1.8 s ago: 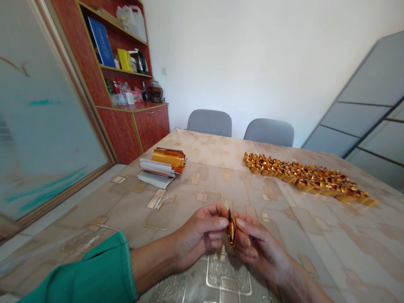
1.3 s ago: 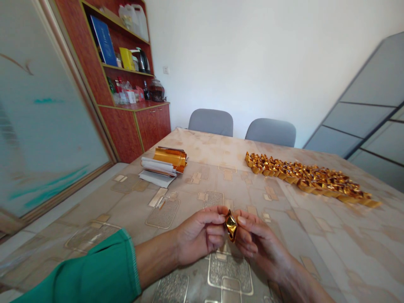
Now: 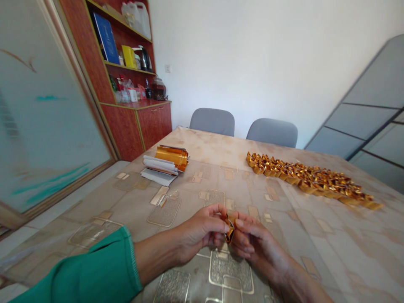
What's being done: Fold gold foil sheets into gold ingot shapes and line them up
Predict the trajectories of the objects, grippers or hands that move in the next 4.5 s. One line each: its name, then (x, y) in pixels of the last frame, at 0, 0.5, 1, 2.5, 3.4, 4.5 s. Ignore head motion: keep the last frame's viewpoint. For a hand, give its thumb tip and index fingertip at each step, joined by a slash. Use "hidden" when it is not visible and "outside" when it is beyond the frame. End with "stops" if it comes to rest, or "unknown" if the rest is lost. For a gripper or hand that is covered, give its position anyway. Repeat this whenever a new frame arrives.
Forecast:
folded gold foil ingot: (230, 228) (234, 212) (236, 215) (234, 223) (231, 222) (237, 215)
left hand: (232, 233)/(227, 219) (229, 210)/(229, 204) (231, 213)/(229, 206) (233, 220)/(233, 216) (232, 218)/(232, 217) (238, 229)/(239, 206)
right hand: (238, 220)/(236, 229) (246, 210)/(243, 213) (234, 226)/(234, 223) (242, 219)/(237, 226) (239, 220)/(234, 226) (245, 213)/(243, 225)

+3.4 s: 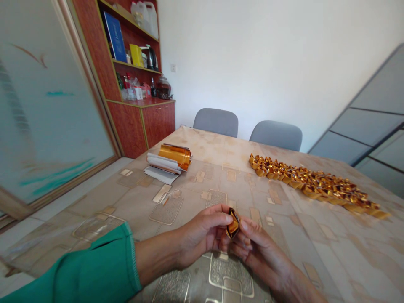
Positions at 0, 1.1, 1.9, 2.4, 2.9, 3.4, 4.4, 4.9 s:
folded gold foil ingot: (233, 223) (239, 217) (236, 213) (235, 216) (249, 208) (311, 207) (310, 189) hidden
left hand: (234, 220)/(234, 219) (241, 231)/(241, 207) (239, 223)/(233, 207) (237, 226)/(234, 211) (230, 215)/(227, 207) (233, 222)/(231, 218) (231, 215)/(228, 213) (164, 153)/(171, 146)
right hand: (242, 222)/(236, 228) (247, 215)/(245, 227) (234, 224)/(236, 209) (235, 227)/(230, 224) (251, 212)/(247, 211) (308, 211)/(307, 210) (305, 191)/(300, 188) (226, 219)/(215, 223)

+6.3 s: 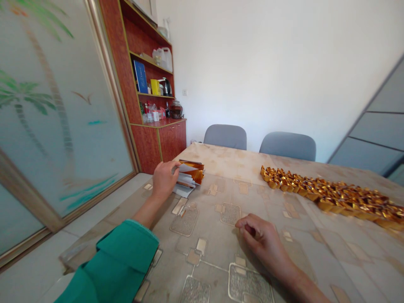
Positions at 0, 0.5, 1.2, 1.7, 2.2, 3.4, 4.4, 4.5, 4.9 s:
gold foil sheet: (187, 168) (243, 209) (253, 236) (255, 232) (257, 233) (255, 233) (255, 235) (255, 236) (255, 243)
left hand: (179, 167)/(182, 167) (221, 205)/(224, 213) (232, 234)/(244, 232) (237, 236)/(237, 237) (239, 232)/(247, 228) (237, 235)/(241, 233) (243, 246)/(249, 239) (245, 250)/(251, 242) (247, 255)/(248, 246)
right hand: (242, 230)/(238, 235) (266, 201)/(248, 201) (266, 251)/(263, 252) (278, 245)/(274, 254) (269, 228)/(275, 239) (268, 227)/(279, 239) (268, 228)/(280, 240) (268, 230)/(280, 242) (268, 237)/(278, 247)

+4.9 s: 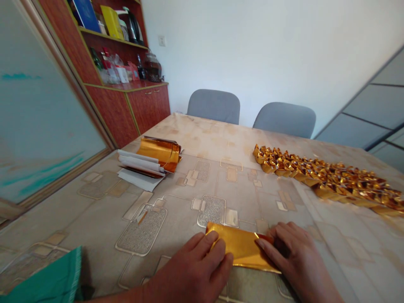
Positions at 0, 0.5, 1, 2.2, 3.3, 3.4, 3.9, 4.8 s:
gold foil sheet: (241, 247) (241, 246) (242, 241) (238, 248) (238, 237) (239, 240) (242, 251) (230, 246)
left hand: (229, 275)/(232, 258) (224, 281)/(236, 260) (217, 287)/(234, 269) (195, 281)/(208, 264) (232, 250)/(233, 246) (230, 250)/(231, 247) (217, 269)/(227, 258) (208, 243)/(207, 247)
right hand: (257, 239)/(268, 249) (256, 237)/(267, 248) (239, 283)/(232, 256) outside/(250, 267) (247, 248)/(246, 254) (248, 250)/(246, 253) (289, 269)/(265, 256) (230, 256)/(236, 278)

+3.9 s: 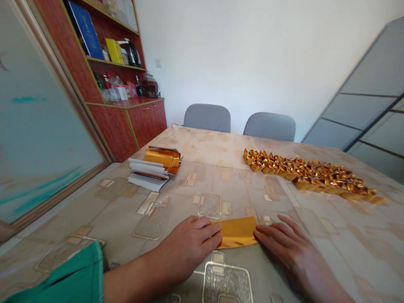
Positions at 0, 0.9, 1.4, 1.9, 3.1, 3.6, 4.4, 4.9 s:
gold foil sheet: (235, 232) (225, 229) (224, 229) (225, 228) (227, 225) (233, 230) (233, 240) (224, 251)
left hand: (216, 246)/(223, 239) (208, 228)/(207, 232) (211, 226)/(207, 227) (209, 226)/(204, 227) (220, 247)/(223, 242) (218, 251)/(228, 246) (212, 245)/(227, 250) (216, 241)/(221, 236)
right hand: (271, 241)/(253, 235) (225, 236)/(231, 251) (228, 237)/(229, 246) (228, 234)/(228, 243) (230, 234)/(227, 236) (240, 240)/(239, 245) (238, 231)/(234, 224) (235, 237)/(227, 243)

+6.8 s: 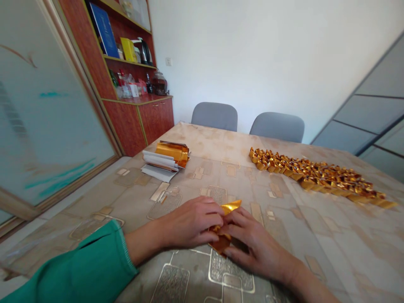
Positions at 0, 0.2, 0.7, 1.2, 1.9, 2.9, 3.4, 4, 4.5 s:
gold foil sheet: (225, 224) (225, 224) (224, 216) (220, 216) (217, 216) (219, 215) (221, 215) (225, 213) (229, 213)
left hand: (223, 236)/(221, 230) (221, 247)/(217, 242) (211, 223)/(212, 223) (209, 230)/(204, 233) (199, 232)/(203, 234) (206, 258)/(219, 234) (203, 259)/(218, 236) (217, 243)/(216, 237) (221, 229)/(216, 227)
right hand: (224, 250)/(217, 242) (226, 256)/(219, 245) (229, 231)/(225, 227) (227, 228)/(229, 238) (223, 222)/(226, 231) (225, 223)/(224, 224) (224, 224)/(222, 231) (232, 238)/(223, 240) (240, 194)/(235, 197)

